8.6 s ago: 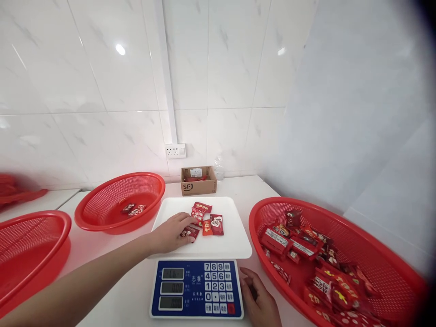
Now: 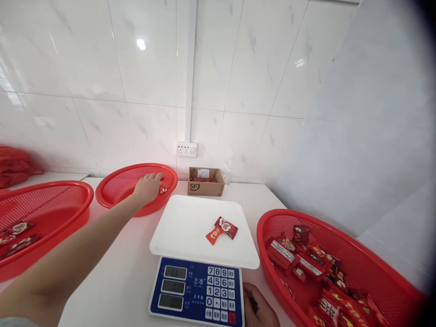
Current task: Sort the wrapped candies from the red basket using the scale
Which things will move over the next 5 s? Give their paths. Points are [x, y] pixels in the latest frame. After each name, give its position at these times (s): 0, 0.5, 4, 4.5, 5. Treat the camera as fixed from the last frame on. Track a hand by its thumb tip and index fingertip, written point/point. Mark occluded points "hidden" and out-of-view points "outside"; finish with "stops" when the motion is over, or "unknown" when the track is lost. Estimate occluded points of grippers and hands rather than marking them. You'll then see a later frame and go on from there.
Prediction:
slim red wrapped candy: [161, 179] [149, 193] stops
dark red packet with white picture: [227, 227] [235, 233] hidden hidden hidden
large red packet with gold characters: hidden hidden [304, 265] [315, 260] [255, 228]
left hand: [160, 183]/[164, 175] [238, 248]/[240, 228] unknown
right hand: [242, 291]/[236, 286] [243, 289]/[235, 287] [296, 288]/[295, 272] [303, 261]/[305, 258] [248, 225]/[250, 216]

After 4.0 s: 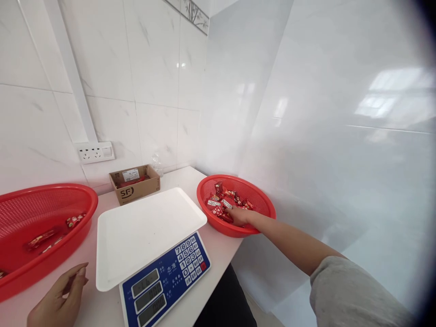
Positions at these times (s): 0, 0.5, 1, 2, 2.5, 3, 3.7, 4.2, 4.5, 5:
large red packet with gold characters: [227, 205] [230, 198] [199, 197] [165, 196] [155, 206] [152, 206] [145, 196] [155, 208] [150, 208] [148, 210]
small red candy with cartoon face: hidden hidden [195, 205] [140, 213] [133, 234] hidden hidden [127, 235] [123, 233] [132, 242]
right hand: [227, 221]/[224, 213] [226, 202]/[226, 201] [196, 195]/[194, 191] [166, 195]/[157, 191] [159, 197]/[151, 198] [163, 194]/[176, 202] [165, 191]/[158, 182] [166, 193]/[173, 203] [161, 198]/[161, 203] [158, 202]/[156, 201]

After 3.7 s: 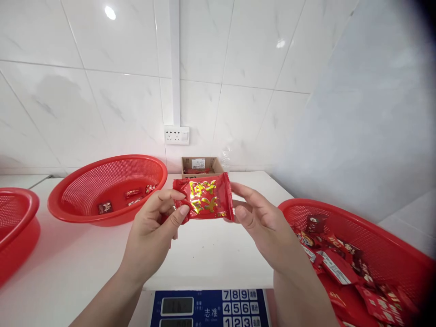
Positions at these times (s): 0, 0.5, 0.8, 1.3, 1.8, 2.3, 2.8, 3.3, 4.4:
large red packet with gold characters: [204, 197] [212, 220] [206, 217] [203, 219] [227, 224] [226, 232] [229, 225] [223, 220] [207, 201]
small red candy with cartoon face: hidden [168, 246] [166, 239] [171, 260] hidden hidden hidden hidden [171, 249]
left hand: [185, 205]/[183, 200] [184, 206]/[180, 222] [179, 198]/[179, 214] [200, 218]/[201, 219] [209, 232]/[204, 251] [205, 222]/[199, 247] [215, 235]/[207, 256] [197, 215]/[195, 233] [186, 206]/[175, 232]
right hand: [234, 205]/[226, 184] [234, 208]/[241, 229] [224, 211]/[223, 217] [220, 221]/[216, 211] [253, 196]/[253, 220] [244, 198]/[251, 225] [253, 195]/[254, 214] [241, 201]/[241, 212] [232, 207]/[228, 210]

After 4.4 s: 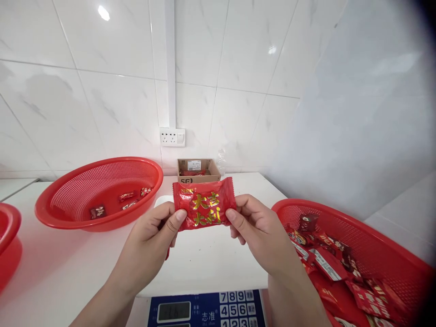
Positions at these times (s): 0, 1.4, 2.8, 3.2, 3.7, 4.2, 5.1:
large red packet with gold characters: [204, 203] [210, 230] [212, 211] [215, 210] [205, 214] [219, 211] [216, 214]
small red candy with cartoon face: [168, 253] [171, 258] [169, 260] [168, 250] [167, 239] [166, 230] [209, 227]
left hand: [183, 210]/[172, 236] [192, 214]/[190, 237] [182, 210]/[173, 185] [197, 223]/[199, 204] [196, 217]/[198, 221] [169, 208]/[177, 192] [206, 231]/[195, 192]
right hand: [228, 209]/[225, 213] [229, 207]/[223, 207] [238, 211]/[243, 234] [237, 210]/[237, 230] [210, 242]/[209, 199] [219, 222]/[216, 195] [219, 214]/[216, 226]

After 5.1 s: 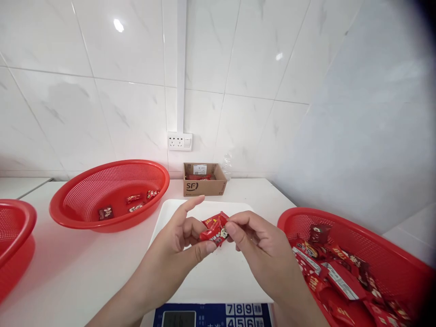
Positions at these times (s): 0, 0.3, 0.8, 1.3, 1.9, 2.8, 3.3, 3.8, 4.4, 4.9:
small red candy with cartoon face: [217, 234] [217, 239] [217, 243] [216, 236] [216, 230] [204, 238] stops
red polka-dot candy packet: hidden hidden hidden hidden hidden [316, 280] [316, 267] [315, 255] [238, 326] outside
orange-red wrapped candy: hidden hidden hidden hidden hidden hidden hidden [338, 306] outside outside
left hand: [215, 239]/[203, 198] [207, 235]/[200, 198] [218, 246]/[223, 232] [216, 237]/[216, 245] [200, 224]/[198, 207] unknown
right hand: [228, 222]/[225, 234] [228, 230]/[225, 243] [227, 231]/[224, 247] [225, 236]/[220, 247] [226, 229]/[225, 241] [313, 260]/[294, 238] unknown

